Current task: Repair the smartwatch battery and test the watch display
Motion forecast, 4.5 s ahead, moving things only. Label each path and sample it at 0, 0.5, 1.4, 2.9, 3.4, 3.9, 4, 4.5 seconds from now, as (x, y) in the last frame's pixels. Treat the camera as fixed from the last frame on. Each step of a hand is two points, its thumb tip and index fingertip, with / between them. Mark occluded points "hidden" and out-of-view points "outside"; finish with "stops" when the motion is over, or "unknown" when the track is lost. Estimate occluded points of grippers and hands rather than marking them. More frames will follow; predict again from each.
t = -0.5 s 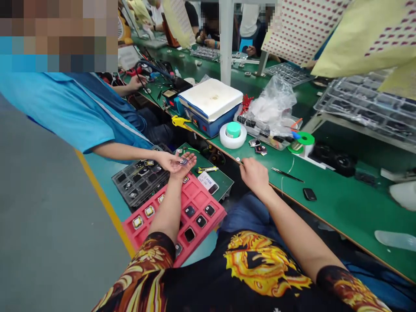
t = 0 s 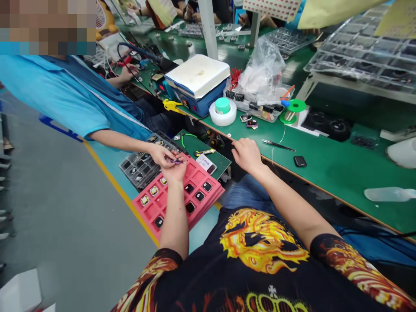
purple smartwatch with colorful display: (176, 161) (210, 155) (313, 138) (316, 150) stops
small white sticker: hidden hidden (332, 133) (352, 128) (348, 126) (347, 127) (347, 128) hidden
right hand: (235, 149)/(234, 146) (258, 183)/(255, 178) (328, 136)/(333, 127) (356, 130)/(353, 130) (351, 129)/(345, 130) (353, 128)/(344, 130) (351, 129)/(342, 130) (349, 131)/(339, 132)

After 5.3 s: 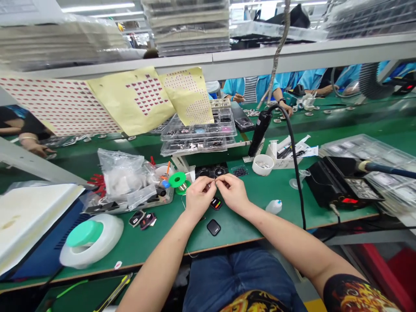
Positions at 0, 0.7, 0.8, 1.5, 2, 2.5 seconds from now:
small white sticker: hidden hidden hidden hidden (212, 186) (196, 196)
left hand: (213, 183)/(216, 185) (211, 184)/(214, 186) (211, 184)/(214, 187) (213, 185)/(214, 186) (212, 184)/(213, 185) (191, 198)/(194, 201)

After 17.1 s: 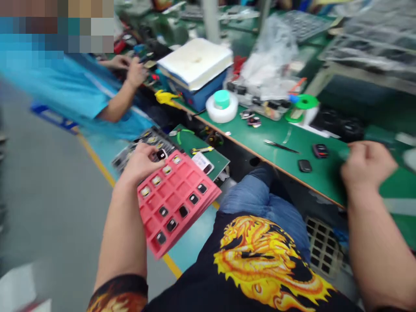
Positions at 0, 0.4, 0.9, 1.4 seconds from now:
black smartwatch with white label: (160, 155) (237, 129) (242, 129) (243, 128)
left hand: (167, 160)/(162, 155) (236, 136)/(236, 127) (242, 135)/(241, 125) (243, 134)/(244, 126)

